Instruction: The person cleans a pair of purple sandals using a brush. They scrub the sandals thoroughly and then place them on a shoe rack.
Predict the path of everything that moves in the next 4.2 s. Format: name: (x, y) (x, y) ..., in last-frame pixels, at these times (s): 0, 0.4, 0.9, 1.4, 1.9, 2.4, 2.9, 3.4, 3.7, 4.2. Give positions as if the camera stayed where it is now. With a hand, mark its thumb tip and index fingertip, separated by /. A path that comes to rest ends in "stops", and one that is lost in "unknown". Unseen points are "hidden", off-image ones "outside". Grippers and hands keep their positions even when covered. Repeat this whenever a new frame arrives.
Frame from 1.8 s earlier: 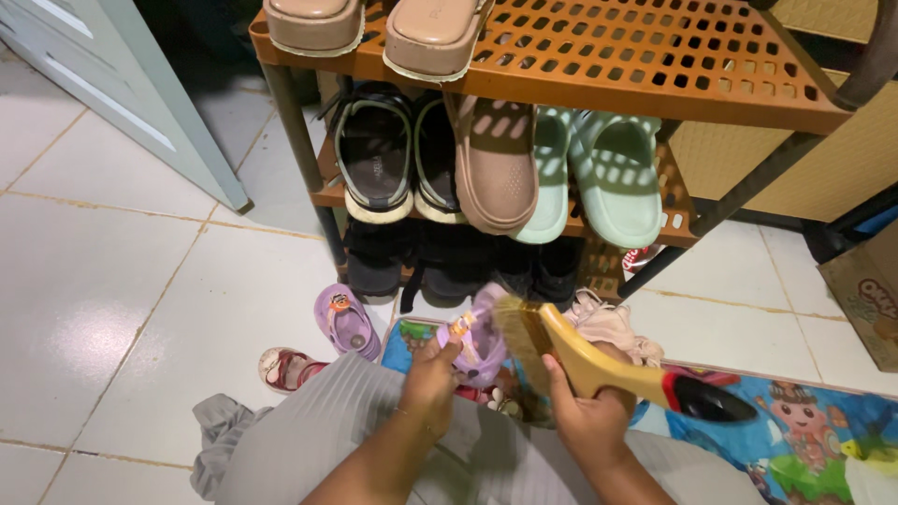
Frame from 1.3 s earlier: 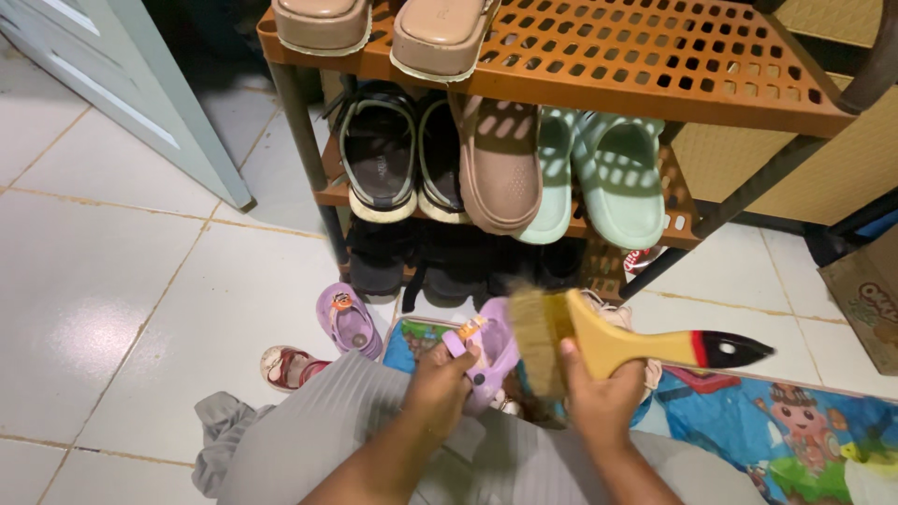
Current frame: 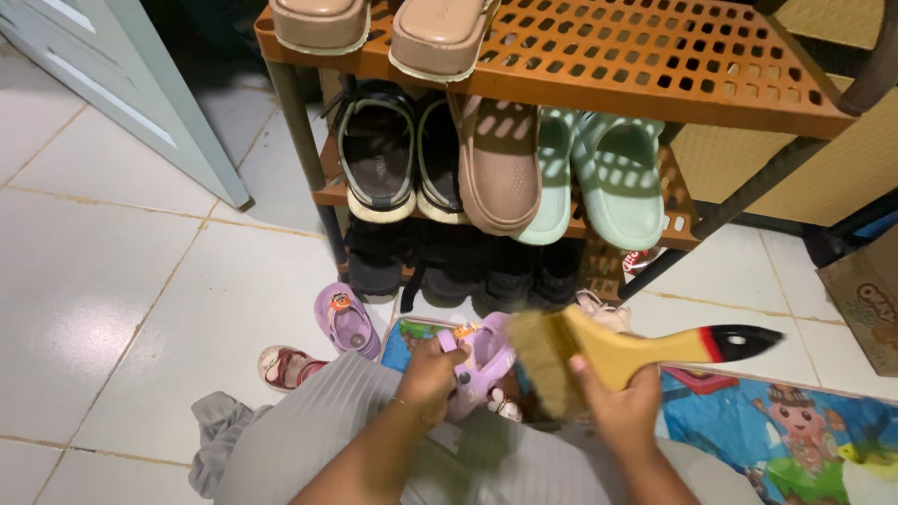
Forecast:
yellow paint brush: (612, 356) (619, 341) (634, 336) (634, 327) (605, 332) (615, 333) (611, 332) (571, 356) (634, 334) (615, 336)
left hand: (468, 347)/(473, 341) (480, 346)/(476, 335) (485, 372)/(493, 356) (486, 373)/(495, 362) (475, 353)/(474, 337) (480, 354)/(477, 342) (477, 352)/(477, 341) (466, 350)/(469, 339) (477, 355)/(479, 346) (489, 363)/(489, 354)
right hand: (579, 360)/(601, 341) (591, 347)/(619, 332) (605, 337)/(633, 323) (606, 334)/(634, 322) (581, 340)/(606, 327) (586, 338)/(613, 329) (581, 337)/(605, 331) (560, 381)/(589, 383) (610, 341)/(630, 322) (590, 342)/(610, 324)

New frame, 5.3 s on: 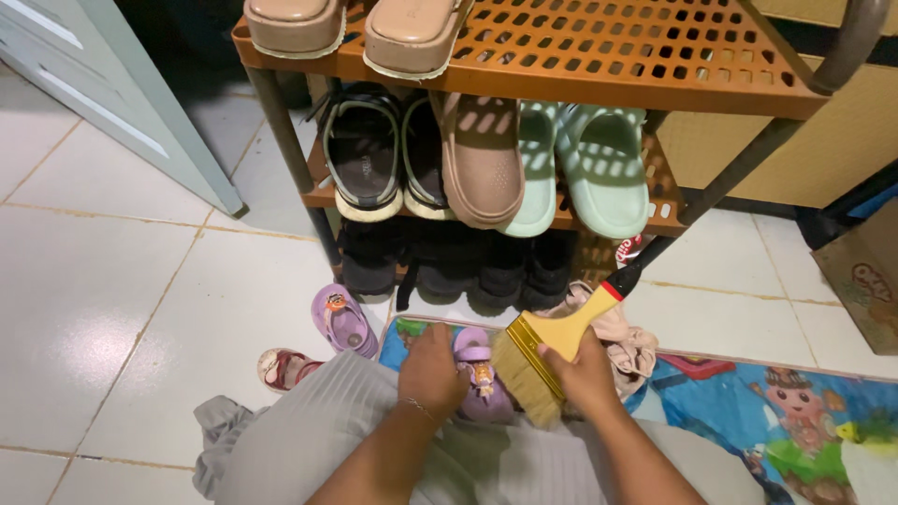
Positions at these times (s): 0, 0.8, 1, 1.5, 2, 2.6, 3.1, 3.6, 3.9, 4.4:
yellow paint brush: (558, 337) (588, 323) (608, 321) (617, 315) (605, 325) (627, 314) (604, 325) (601, 321) (576, 318) (547, 323)
purple child's sandal: (478, 375) (491, 352) (489, 353) (500, 355) (486, 350) (495, 348) (486, 354) (484, 351) (478, 285) (577, 152)
left hand: (465, 368)/(448, 336) (477, 375)/(478, 338) (474, 378)/(484, 345) (486, 375)/(483, 344) (483, 365)/(475, 342) (489, 367)/(479, 340) (484, 360)/(468, 342) (476, 366)/(466, 338) (489, 292)/(506, 276) (597, 75)/(619, 58)
right hand: (542, 347)/(556, 325) (568, 331)/(589, 311) (585, 324)/(606, 308) (595, 317)/(621, 302) (587, 329)/(603, 310) (604, 319)/(621, 303) (586, 331)/(600, 312) (583, 330)/(596, 312) (560, 334)/(571, 306) (539, 341)/(558, 300)

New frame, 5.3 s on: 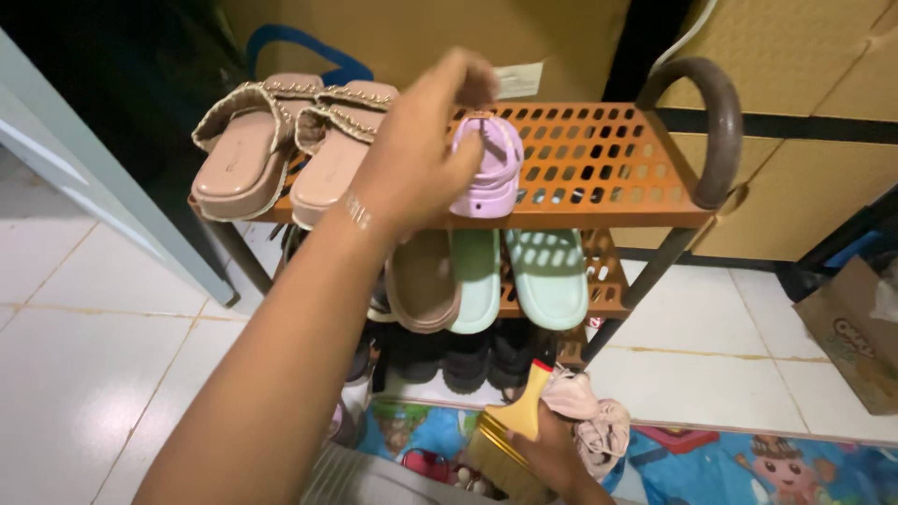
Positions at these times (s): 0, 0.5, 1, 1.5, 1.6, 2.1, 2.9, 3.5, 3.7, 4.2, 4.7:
yellow paint brush: (519, 419) (530, 423) (536, 420) (539, 420) (542, 423) (550, 418) (526, 427) (573, 415) (558, 425) (554, 424) (563, 417)
purple child's sandal: (341, 425) (341, 425) (320, 411) (375, 436) (401, 433) (437, 446) (450, 472) (452, 451) (453, 463) (462, 475) (464, 470)
left hand: (467, 133)/(484, 90) (351, 452)/(354, 454) (351, 439)/(343, 435) (386, 455)/(360, 430) (399, 477)/(379, 436) (425, 496)/(421, 438) outside/(429, 458) (434, 492)/(430, 464) (426, 485)/(438, 466) (442, 498)/(445, 487) (436, 494)/(443, 485)
right hand: (511, 434)/(518, 396) (519, 436)/(531, 413) (523, 433)/(535, 409) (527, 434)/(540, 413) (527, 433)/(540, 413) (532, 430)/(546, 412) (510, 443)/(527, 420) (553, 425)/(576, 407) (536, 432)/(554, 406) (538, 434)/(552, 408) (543, 427)/(561, 402)

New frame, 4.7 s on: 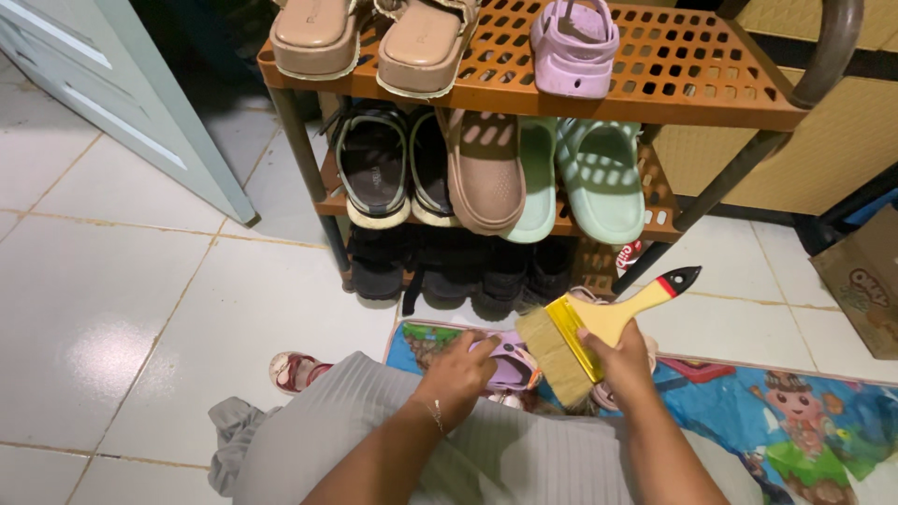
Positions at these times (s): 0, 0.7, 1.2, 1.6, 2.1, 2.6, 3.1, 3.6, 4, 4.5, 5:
yellow paint brush: (600, 323) (594, 320) (612, 319) (610, 322) (623, 322) (622, 323) (628, 320) (610, 316) (623, 319) (563, 337) (572, 329)
purple child's sandal: (507, 362) (497, 346) (485, 338) (491, 340) (499, 341) (497, 343) (503, 357) (497, 353) (514, 351) (482, 370) (482, 369)
left hand: (479, 381)/(487, 373) (459, 364)/(473, 356) (476, 374)/(461, 346) (474, 377)/(470, 351) (481, 380)/(473, 355) (480, 379)/(473, 355) (486, 393)/(471, 358) (491, 380)/(487, 368) (493, 382)/(493, 368) (490, 389)/(476, 372) (489, 394)/(473, 371)
right hand: (581, 331)/(599, 311) (584, 338)/(614, 341) (593, 329)/(605, 313) (592, 329)/(611, 321) (604, 323)/(612, 310) (601, 325)/(613, 310) (609, 320)/(631, 308) (597, 324)/(598, 302) (606, 323)/(610, 311) (548, 349)/(566, 318) (555, 342)/(572, 317)

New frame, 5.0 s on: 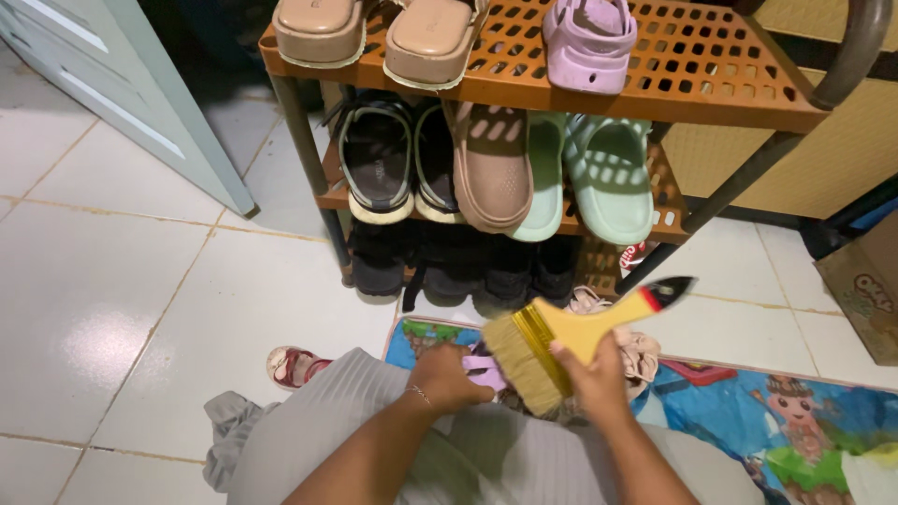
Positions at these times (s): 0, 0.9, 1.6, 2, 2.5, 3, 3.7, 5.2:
yellow paint brush: (575, 332) (628, 319) (598, 321) (614, 318) (608, 323) (577, 343) (588, 329) (574, 338)
purple child's sandal: (483, 370) (503, 358) (508, 368) (508, 366) (496, 356) (499, 400) (485, 410) (460, 319)
left hand: (490, 396)/(473, 372) (480, 396)/(475, 365) (478, 382)/(488, 377) (469, 386)/(483, 379) (480, 392)/(472, 363) (494, 387)/(473, 379) (495, 416)/(495, 360) (461, 332)/(445, 316)
right hand: (557, 345)/(575, 320) (607, 321)/(626, 304) (585, 331)/(593, 309) (598, 327)/(608, 311) (592, 332)/(612, 315) (566, 358)/(576, 331) (574, 342)/(588, 320) (558, 346)/(571, 327)

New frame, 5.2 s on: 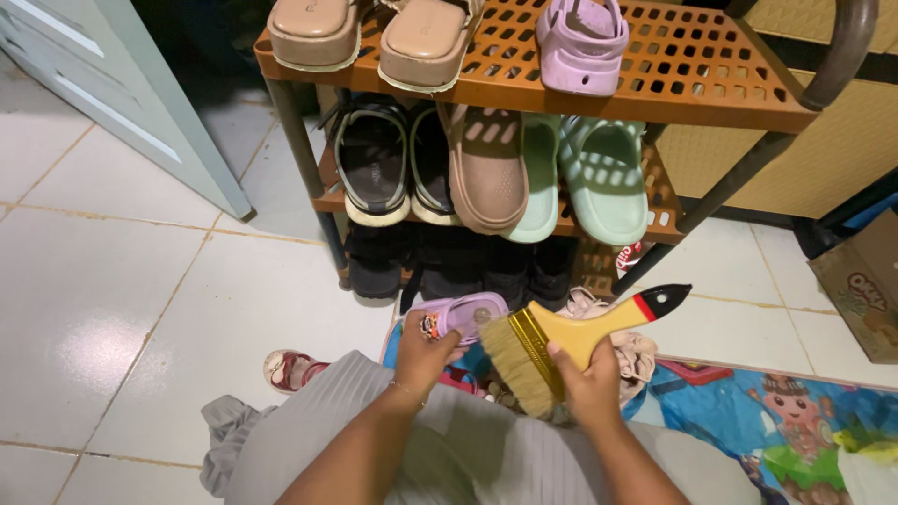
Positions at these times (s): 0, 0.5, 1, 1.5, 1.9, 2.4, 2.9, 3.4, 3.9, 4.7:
yellow paint brush: (571, 337) (578, 331) (584, 341) (605, 330) (597, 323) (597, 318) (587, 322) (588, 321) (619, 317) (607, 315)
purple child's sandal: (457, 318) (463, 334) (457, 341) (454, 337) (464, 333) (475, 340) (474, 346) (478, 349) (489, 360) (490, 347)
left hand: (458, 332)/(443, 316) (480, 351)/(462, 334) (492, 364)/(464, 345) (470, 350)/(449, 343) (479, 367)/(464, 342) (485, 380)/(480, 351) (492, 385)/(485, 352) (499, 390)/(496, 356) (503, 398)/(503, 365) (497, 388)/(492, 363)
right hand: (555, 345)/(568, 326) (561, 339)/(577, 324) (561, 346)/(573, 334) (584, 334)/(602, 318) (576, 328)/(596, 319) (580, 321)/(591, 307) (568, 327)/(581, 310) (571, 323)/(585, 309) (600, 318)/(604, 304) (588, 319)/(599, 307)

